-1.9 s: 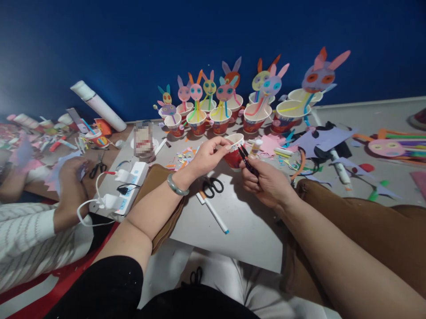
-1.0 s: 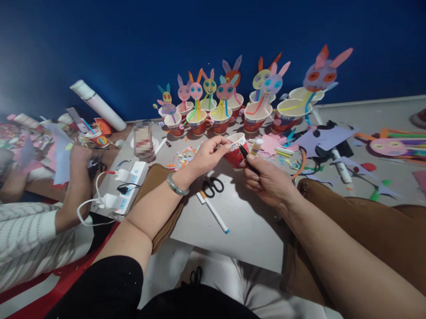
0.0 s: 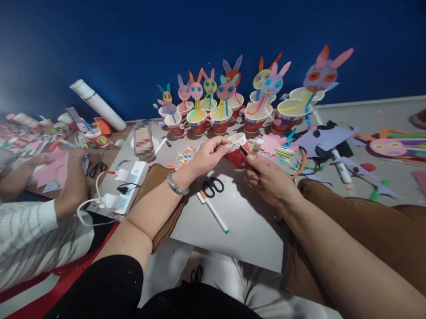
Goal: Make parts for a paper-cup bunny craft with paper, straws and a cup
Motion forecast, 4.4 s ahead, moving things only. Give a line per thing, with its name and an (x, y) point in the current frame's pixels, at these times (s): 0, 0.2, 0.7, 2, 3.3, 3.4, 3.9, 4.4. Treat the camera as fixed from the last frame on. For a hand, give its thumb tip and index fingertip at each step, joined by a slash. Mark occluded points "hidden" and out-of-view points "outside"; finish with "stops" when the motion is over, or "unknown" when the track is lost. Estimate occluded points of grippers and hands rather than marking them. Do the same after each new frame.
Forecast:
red paper cup: (236, 152) (237, 151) (234, 149) (247, 147) stops
small dark thread snips: (245, 153) (244, 153) (249, 161) (245, 160) (244, 159) stops
left hand: (232, 144)/(230, 149) (233, 144)/(230, 149) (231, 141)/(230, 147) (235, 151)/(231, 155) (237, 155)/(230, 159) stops

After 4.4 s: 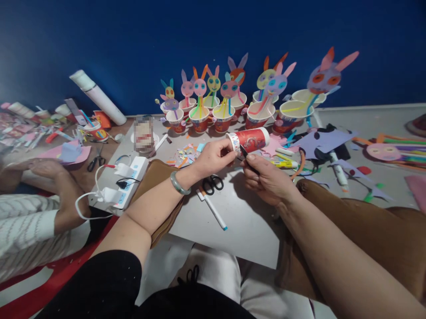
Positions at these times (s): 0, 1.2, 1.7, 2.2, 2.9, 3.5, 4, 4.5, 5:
red paper cup: (249, 142) (231, 169) (237, 165) (232, 158) (230, 159) (232, 161) (228, 164) stops
small dark thread snips: (244, 155) (258, 153) (267, 150) (258, 152) (254, 159) (256, 156) (252, 158) stops
left hand: (241, 152)/(234, 156) (235, 154)/(243, 154) (240, 161)/(245, 149) (237, 146)/(229, 150) (234, 149)/(230, 151) (237, 151)/(228, 155) (234, 152)/(227, 157) stops
right hand: (245, 153)/(244, 164) (246, 157)/(249, 160) (252, 153)/(258, 162) (255, 157)/(252, 162) (245, 159)/(251, 163) (247, 159)/(253, 159) (245, 162)/(250, 162) stops

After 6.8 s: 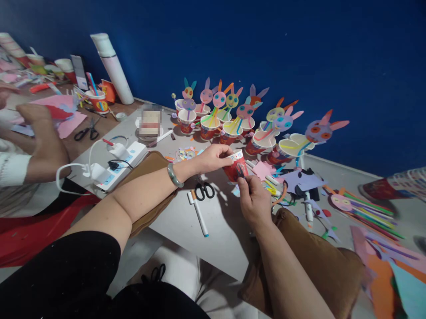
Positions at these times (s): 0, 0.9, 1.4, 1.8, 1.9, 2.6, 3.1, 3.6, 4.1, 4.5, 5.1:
red paper cup: (235, 167) (245, 166) (246, 165) (246, 165) (247, 165) (242, 167) (242, 170) (242, 170) (243, 172) (240, 176) (237, 177)
small dark thread snips: (240, 173) (241, 173) (241, 172) (241, 172) (241, 172) (246, 173) (257, 181) (255, 181) stops
left hand: (236, 162)/(234, 161) (238, 168)/(234, 165) (239, 169)/(233, 165) (239, 169)/(233, 165) (239, 170)/(234, 166) (239, 167)/(234, 165) (248, 179)/(233, 174) (244, 180)/(236, 178) (244, 179)/(238, 178) (240, 177)/(239, 177) (238, 175)/(236, 177)
right hand: (239, 179)/(240, 184) (240, 178)/(240, 185) (240, 178)/(241, 185) (241, 178)/(241, 185) (240, 178)/(240, 185) (244, 176)/(242, 187) (245, 177)/(245, 176) (244, 178)/(244, 178) stops

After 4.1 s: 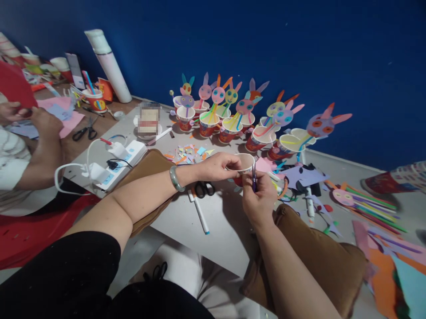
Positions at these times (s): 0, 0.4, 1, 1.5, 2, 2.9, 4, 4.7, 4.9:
red paper cup: (243, 168) (240, 173) (237, 174) (234, 164) (235, 171) (234, 165) (235, 161) (234, 170) (234, 170)
left hand: (244, 176)/(238, 175) (240, 174)/(239, 174) (238, 172)/(237, 174) (242, 159)/(233, 159) (245, 165)/(240, 163) (240, 160)/(238, 161) stops

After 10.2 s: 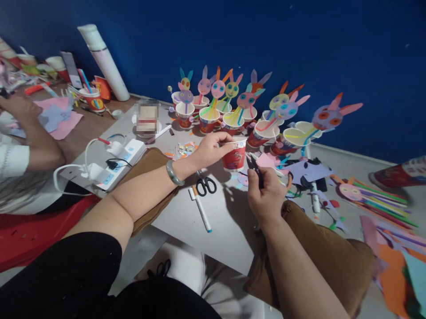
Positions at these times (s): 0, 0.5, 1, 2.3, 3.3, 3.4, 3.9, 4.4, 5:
red paper cup: (234, 154) (245, 158) (250, 158) (255, 157) (260, 158) (261, 158) (261, 157) (262, 156) (263, 154)
small dark thread snips: (255, 167) (249, 167) stops
left hand: (237, 144)/(233, 147) (240, 152)/(236, 152) (241, 155)/(236, 155) (240, 157)/(237, 157) (242, 158)/(240, 159) (241, 158)/(240, 159) (243, 158)/(240, 160) (243, 158)/(240, 159) (240, 156)/(238, 157)
right hand: (250, 170)/(253, 175) (244, 172)/(246, 176) (243, 172)/(244, 176) (245, 169)/(242, 180) stops

